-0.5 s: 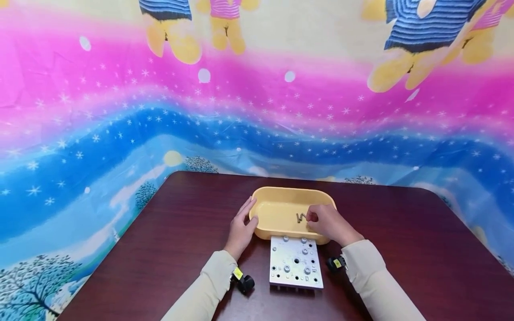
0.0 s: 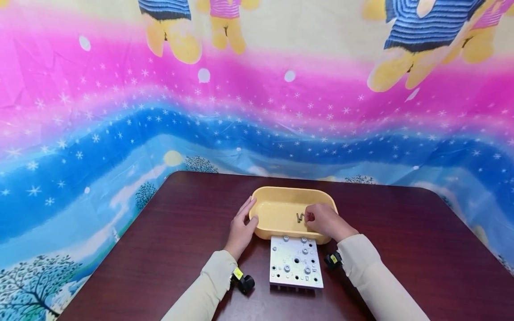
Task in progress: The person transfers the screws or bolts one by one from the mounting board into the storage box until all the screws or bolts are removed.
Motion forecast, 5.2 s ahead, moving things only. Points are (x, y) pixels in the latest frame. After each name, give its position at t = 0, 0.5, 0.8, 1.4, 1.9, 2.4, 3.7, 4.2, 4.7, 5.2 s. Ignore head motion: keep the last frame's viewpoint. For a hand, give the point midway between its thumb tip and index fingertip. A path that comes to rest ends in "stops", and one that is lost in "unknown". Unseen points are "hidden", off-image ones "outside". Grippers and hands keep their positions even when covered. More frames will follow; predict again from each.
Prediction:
right hand: (310, 224) (308, 223) (307, 221) (307, 220) (306, 216) (298, 216) (277, 251) stops

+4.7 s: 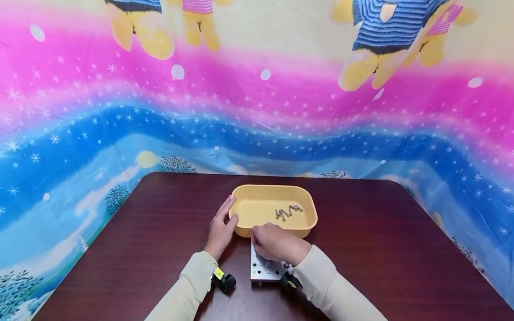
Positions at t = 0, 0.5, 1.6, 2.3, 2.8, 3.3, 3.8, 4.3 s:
small metal screw: hidden hidden hidden (267, 226) (278, 217) (279, 219) stops
right hand: (257, 247) (258, 246) (257, 246) (271, 222) (284, 216) (284, 220) (283, 222) (285, 224)

